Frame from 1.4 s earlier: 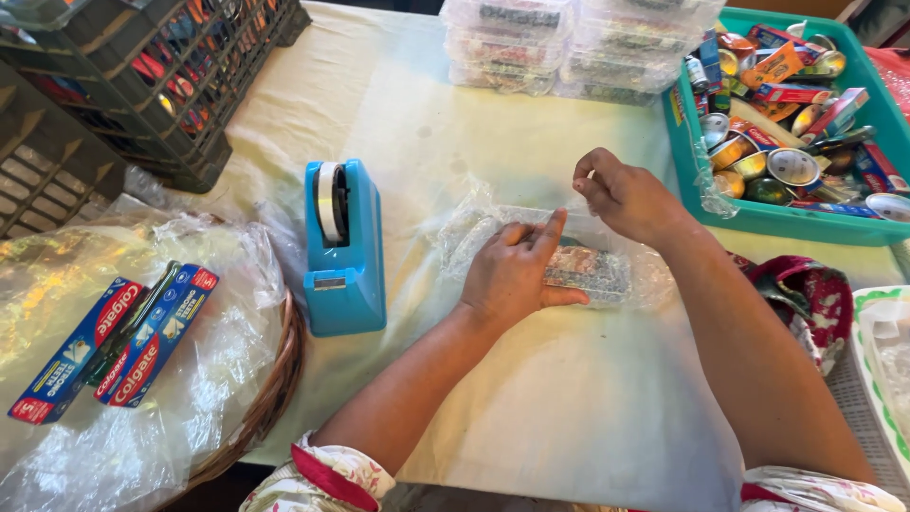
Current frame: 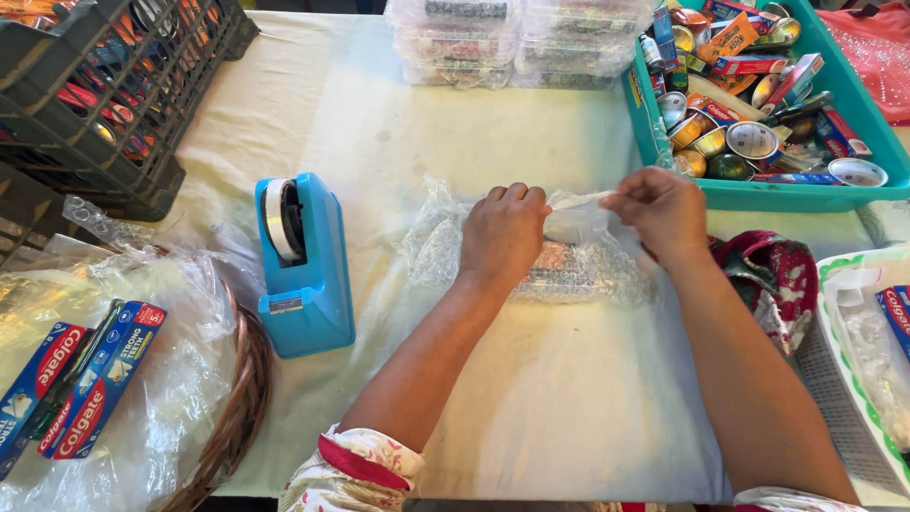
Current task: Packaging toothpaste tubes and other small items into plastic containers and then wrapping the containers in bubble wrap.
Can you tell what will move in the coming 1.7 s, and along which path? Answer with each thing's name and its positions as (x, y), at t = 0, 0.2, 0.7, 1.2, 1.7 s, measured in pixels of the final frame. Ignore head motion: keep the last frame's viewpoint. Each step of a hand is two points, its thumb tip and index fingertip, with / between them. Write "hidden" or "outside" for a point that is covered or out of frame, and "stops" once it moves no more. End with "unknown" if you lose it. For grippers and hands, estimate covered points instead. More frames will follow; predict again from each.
left hand: (546, 208)/(536, 208) (545, 204)/(531, 205) (542, 212)/(534, 222) (529, 194)/(525, 221) (546, 282)/(525, 230)
right hand: (606, 198)/(621, 194) (649, 191)/(660, 184) (562, 225)/(551, 192) (571, 242)/(552, 234) (559, 270)/(549, 243)

